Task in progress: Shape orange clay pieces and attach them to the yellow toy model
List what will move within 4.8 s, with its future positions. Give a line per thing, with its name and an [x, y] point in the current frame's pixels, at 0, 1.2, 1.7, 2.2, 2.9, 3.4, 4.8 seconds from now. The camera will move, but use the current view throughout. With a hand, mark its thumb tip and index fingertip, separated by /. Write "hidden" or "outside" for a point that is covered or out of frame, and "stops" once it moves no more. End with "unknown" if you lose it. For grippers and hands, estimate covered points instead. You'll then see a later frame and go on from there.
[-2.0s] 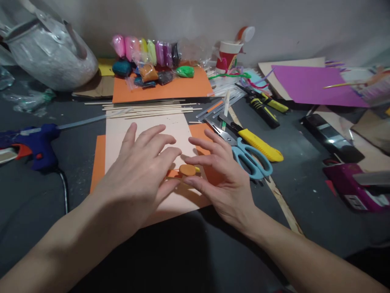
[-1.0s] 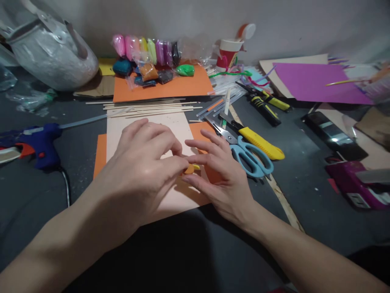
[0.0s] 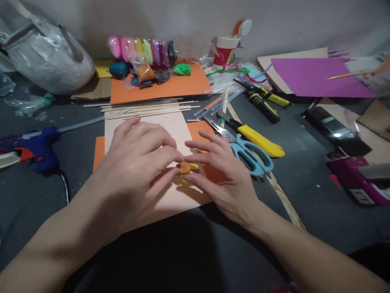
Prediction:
orange clay lump: hidden hidden hidden [95, 255] [109, 213] [77, 234] [136, 239]
left hand: [175, 161]/[180, 166] [181, 162]/[180, 169] [154, 178]/[162, 159] unknown
right hand: [183, 174]/[183, 164] [189, 169]/[187, 158] [187, 183]/[189, 167] [218, 142]/[215, 133] [243, 159]/[230, 161] [161, 242]/[154, 236] [138, 262]/[134, 259]

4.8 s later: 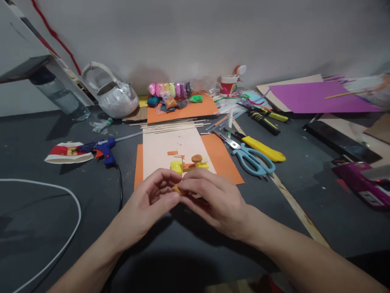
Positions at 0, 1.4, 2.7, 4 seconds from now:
orange clay lump: [177, 189] [181, 192] [167, 178] [152, 170]
left hand: [184, 191]/[182, 182] [183, 186]/[179, 186] [173, 177]/[169, 173] [161, 172]/[160, 163]
right hand: [179, 198]/[178, 195] [179, 191]/[176, 193] [196, 164]/[191, 167] [199, 162]/[196, 160]

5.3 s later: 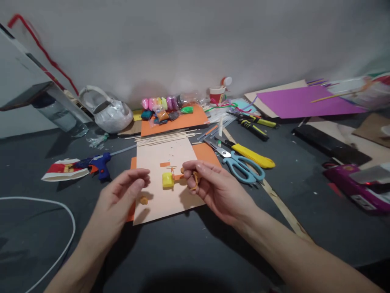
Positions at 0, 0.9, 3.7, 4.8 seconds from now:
left hand: [147, 175]/[148, 173] [159, 161]/[192, 153] unknown
right hand: [194, 162]/[184, 166] [169, 246]/[157, 177] unknown

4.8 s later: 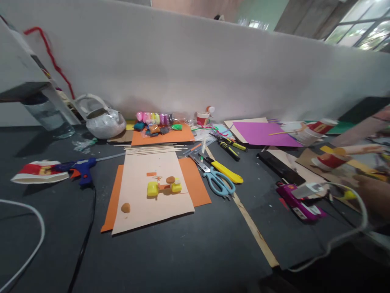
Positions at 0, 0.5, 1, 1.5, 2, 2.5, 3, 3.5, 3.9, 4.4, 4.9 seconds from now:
small orange clay piece: hidden hidden hidden [169, 254] hidden hidden hidden [179, 253] [177, 252] [177, 247] [177, 248]

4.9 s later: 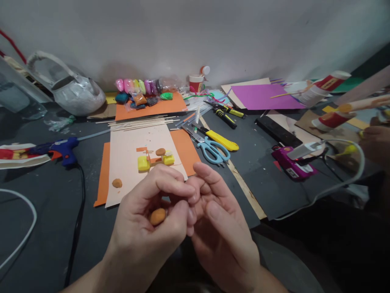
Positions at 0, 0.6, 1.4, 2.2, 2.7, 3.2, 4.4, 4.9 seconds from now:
small orange clay piece: [158, 216] [152, 209] [150, 208] [153, 208] [150, 209] [147, 209] [143, 206] [143, 205]
left hand: [191, 201]/[199, 202] [185, 196]/[190, 196] [178, 195]/[182, 196] [183, 197]/[189, 197] [177, 198]/[183, 199] [173, 195]/[181, 198] [170, 191]/[174, 192] [168, 189]/[173, 190]
right hand: [210, 201]/[200, 166] [196, 195]/[190, 164] [191, 191]/[185, 164] [193, 195]/[187, 163] [191, 194]/[185, 162] [189, 198]/[182, 163] [187, 204]/[176, 161] [189, 207]/[175, 159]

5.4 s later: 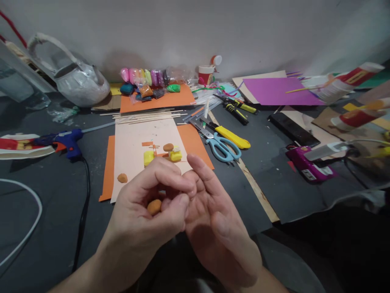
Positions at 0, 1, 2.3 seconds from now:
small orange clay piece: [154, 207] [163, 212] hidden
left hand: [187, 191]/[192, 194] [204, 205]/[191, 198] [204, 194]/[193, 196]
right hand: [216, 215]/[191, 157] [199, 226]/[196, 202] [212, 218]/[205, 204]

